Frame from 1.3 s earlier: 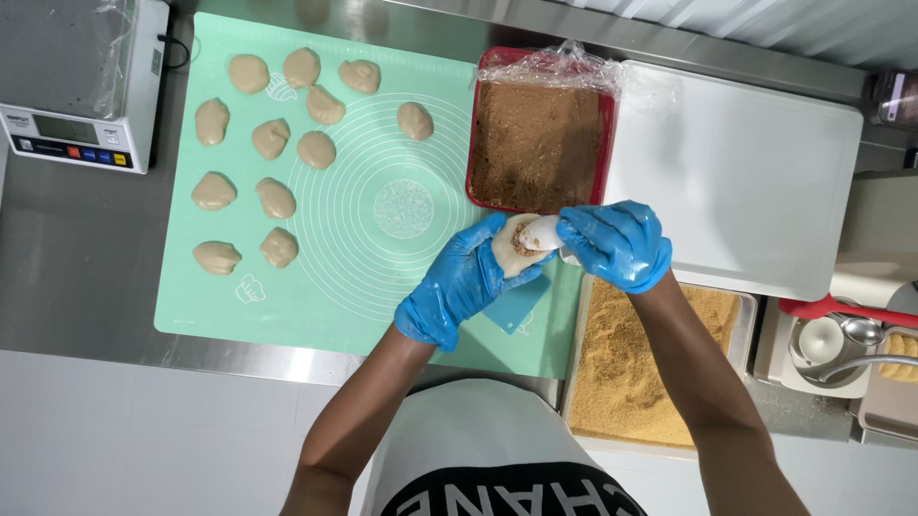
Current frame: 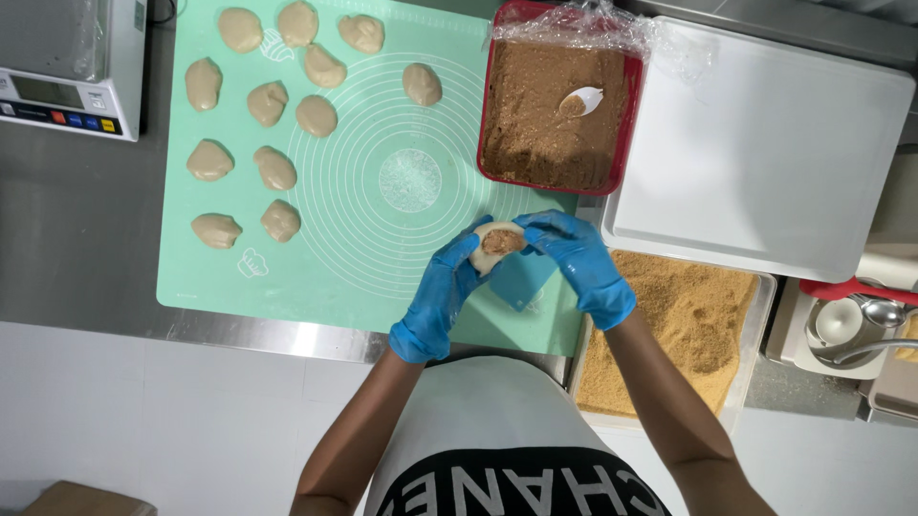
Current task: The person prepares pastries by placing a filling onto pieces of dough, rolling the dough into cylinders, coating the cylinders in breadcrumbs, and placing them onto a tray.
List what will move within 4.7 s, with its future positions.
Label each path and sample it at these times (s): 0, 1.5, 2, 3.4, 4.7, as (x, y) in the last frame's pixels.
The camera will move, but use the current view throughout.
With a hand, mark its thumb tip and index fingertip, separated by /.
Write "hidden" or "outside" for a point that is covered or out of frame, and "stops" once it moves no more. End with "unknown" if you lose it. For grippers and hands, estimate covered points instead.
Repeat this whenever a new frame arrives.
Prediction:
pale dough piece: (498, 245) (511, 280) (464, 274) (464, 265) (479, 232)
left hand: (470, 239)/(490, 223) (502, 307)/(494, 257) (451, 285)/(452, 271) (446, 279)/(454, 252) (471, 240)/(479, 216)
right hand: (530, 233)/(522, 223) (510, 295)/(521, 269) (476, 292)/(472, 272) (483, 285)/(477, 261) (498, 240)/(497, 219)

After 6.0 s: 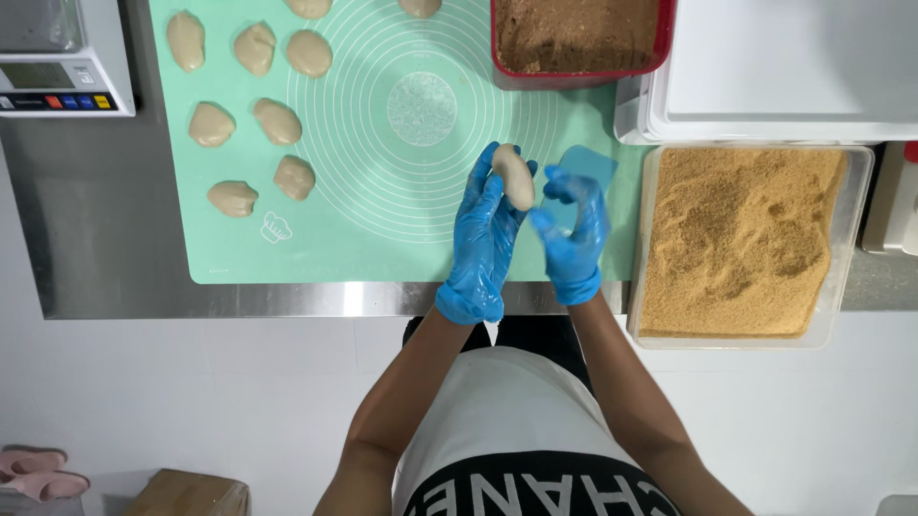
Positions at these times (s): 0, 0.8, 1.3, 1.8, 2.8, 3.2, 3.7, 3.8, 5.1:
pale dough piece: (514, 176) (527, 176) (508, 186) (480, 209) (487, 198) (487, 212) (701, 265) (716, 267) hidden
left hand: (493, 180)/(497, 150) (529, 191)/(515, 151) (512, 204)/(481, 163) (469, 216)/(466, 201) (492, 213)/(493, 171) (485, 223)/(475, 195) (681, 274)/(688, 248) (700, 282)/(707, 258) (665, 281)/(680, 229)
right hand: (525, 202)/(551, 165) (549, 212)/(551, 197) (538, 209)/(517, 187) (499, 193)/(495, 177) (571, 206)/(564, 191) (501, 219)/(484, 186) (697, 276)/(707, 246) (715, 282)/(726, 252) (682, 289)/(710, 235)

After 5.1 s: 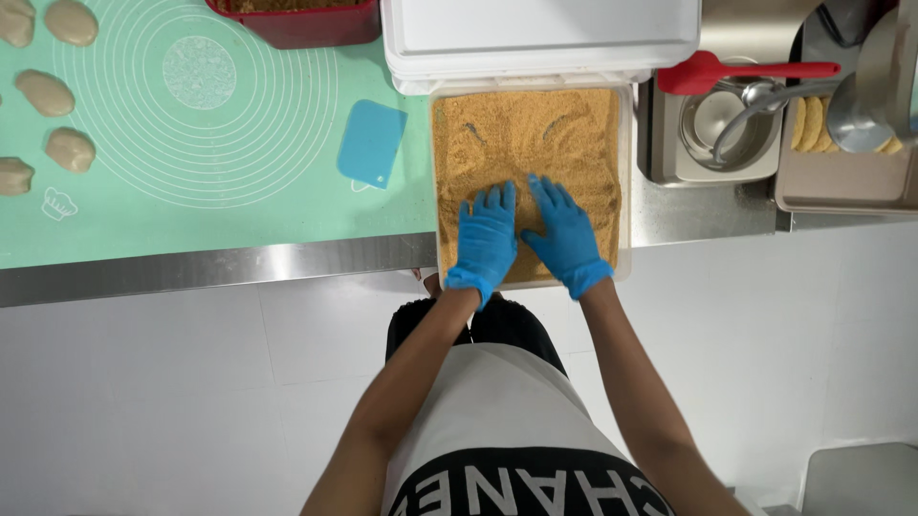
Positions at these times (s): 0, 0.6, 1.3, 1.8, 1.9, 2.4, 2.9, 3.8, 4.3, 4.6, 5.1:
pale dough piece: hidden (529, 195) (534, 197) (740, 196) (772, 184) (756, 188) (759, 176) hidden hidden hidden hidden
pale dough piece: (70, 149) (70, 149) (70, 149) (70, 149) (70, 149) (70, 149) (70, 149) (133, 131) (193, 130) (139, 105) (166, 128)
left hand: (510, 231)/(507, 177) (522, 213)/(525, 183) (520, 193)/(524, 178) (741, 188)/(738, 179) (779, 171)/(767, 170) (779, 150)/(758, 142) (719, 209)/(707, 201) (197, 128)/(191, 124) (228, 178)/(214, 167) (214, 194)/(219, 184) (219, 185)/(231, 174)
right hand: (523, 237)/(533, 179) (534, 221)/(541, 191) (555, 202)/(544, 182) (767, 199)/(744, 192) (787, 191)/(772, 188) (776, 177)/(774, 165) (748, 198)/(735, 212) (354, 190)/(338, 158) (224, 99)/(193, 47) (199, 116)/(166, 63) (244, 121)/(226, 113)

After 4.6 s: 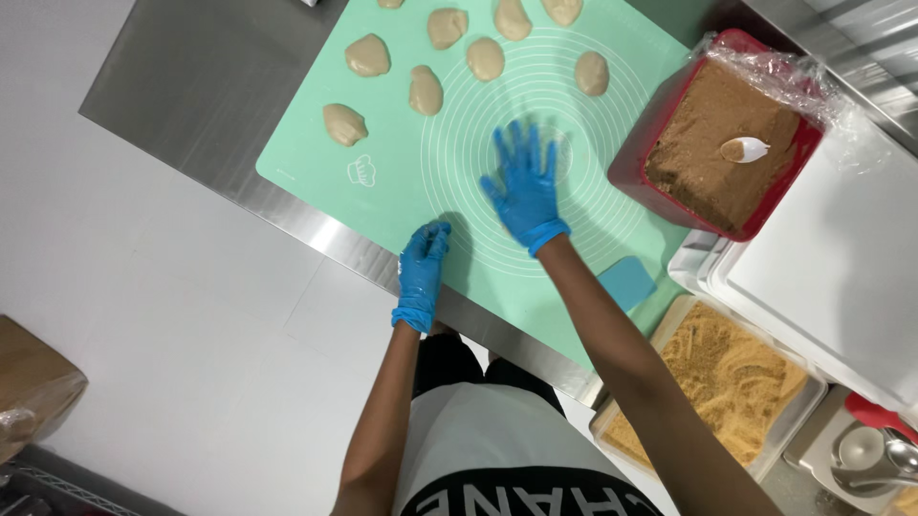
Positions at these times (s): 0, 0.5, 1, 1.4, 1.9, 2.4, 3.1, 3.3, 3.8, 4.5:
pale dough piece: (516, 204) (501, 227) (504, 238) (553, 253) (534, 220) (646, 155) (827, 172) (876, 192) (843, 186) (745, 199)
small white plastic spoon: (744, 149) (744, 149) (744, 149) (744, 149) (717, 161) (660, 188) (680, 226) (659, 241) (727, 222) (723, 182)
left hand: (443, 236)/(445, 226) (453, 234)/(461, 227) (516, 237)/(516, 216) (485, 222)/(542, 202) (501, 242)/(503, 228) (541, 191)/(560, 185) (626, 199)/(653, 215) (631, 209)/(664, 228) (636, 224)/(659, 208) (597, 218)/(610, 209)
right hand: (487, 185)/(501, 138) (513, 211)/(504, 195) (536, 234)/(531, 218) (549, 253)/(538, 231) (731, 157)/(733, 151) (674, 185)/(664, 178) (719, 219)/(729, 205) (690, 241)/(702, 233) (760, 217)/(777, 208) (636, 241)/(642, 221)

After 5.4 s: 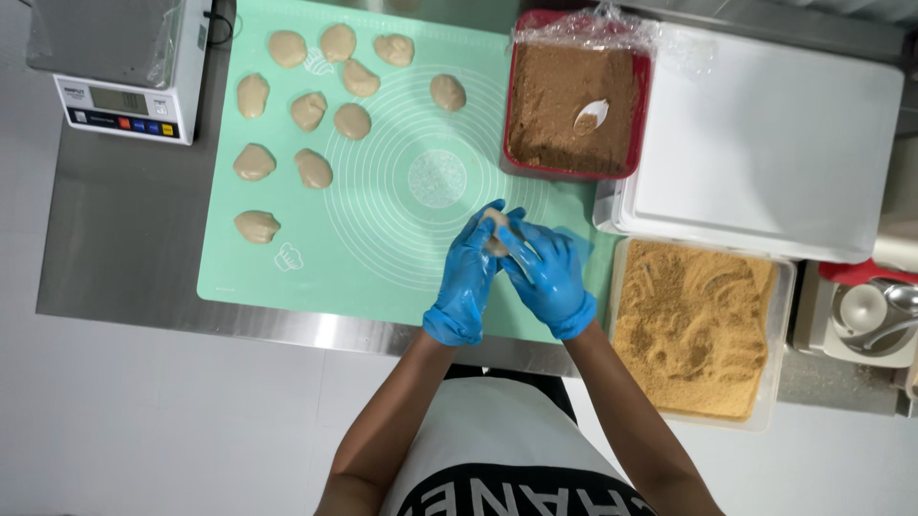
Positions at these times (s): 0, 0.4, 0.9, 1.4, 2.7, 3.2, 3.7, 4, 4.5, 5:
pale dough piece: (496, 234) (497, 266) (464, 280) (466, 270) (467, 273) (466, 254) (455, 232) (452, 218) (458, 224) (473, 259)
left hand: (487, 219)/(502, 205) (494, 297)/(489, 255) (453, 290)/(453, 276) (453, 278)/(461, 257) (457, 287)/(458, 260) (448, 269)/(455, 246) (434, 242)/(442, 217) (442, 234)/(440, 206) (459, 242)/(449, 206) (472, 256)/(482, 243)
right hand: (511, 261)/(505, 235) (502, 270)/(503, 245) (479, 291)/(476, 276) (480, 266)/(472, 253) (482, 282)/(465, 255) (480, 264)/(469, 239) (473, 237)/(465, 216) (470, 229)/(462, 204) (477, 219)/(467, 204) (488, 253)/(482, 235)

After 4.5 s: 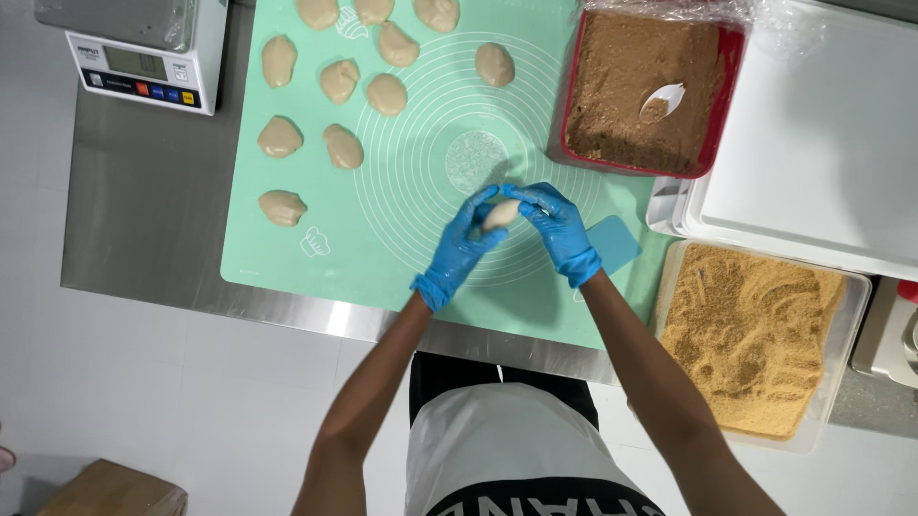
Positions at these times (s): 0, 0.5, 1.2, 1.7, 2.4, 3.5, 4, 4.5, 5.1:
pale dough piece: (501, 215) (517, 255) (559, 263) (554, 228) (553, 251) (473, 250) (486, 249) (499, 247) (700, 360)
left hand: (500, 234)/(491, 195) (516, 251)/(525, 237) (566, 277)/(571, 246) (547, 228)/(552, 194) (570, 268)/(556, 220) (458, 254)/(448, 228) (489, 259)/(511, 226) (490, 258)/(487, 232) (687, 342)/(690, 322)
right hand: (522, 211)/(512, 194) (535, 251)/(530, 231) (582, 251)/(578, 217) (552, 261)/(588, 243) (576, 264)/(566, 254) (514, 228)/(506, 215) (581, 250)/(573, 240) (509, 257)/(503, 230) (750, 355)/(755, 334)

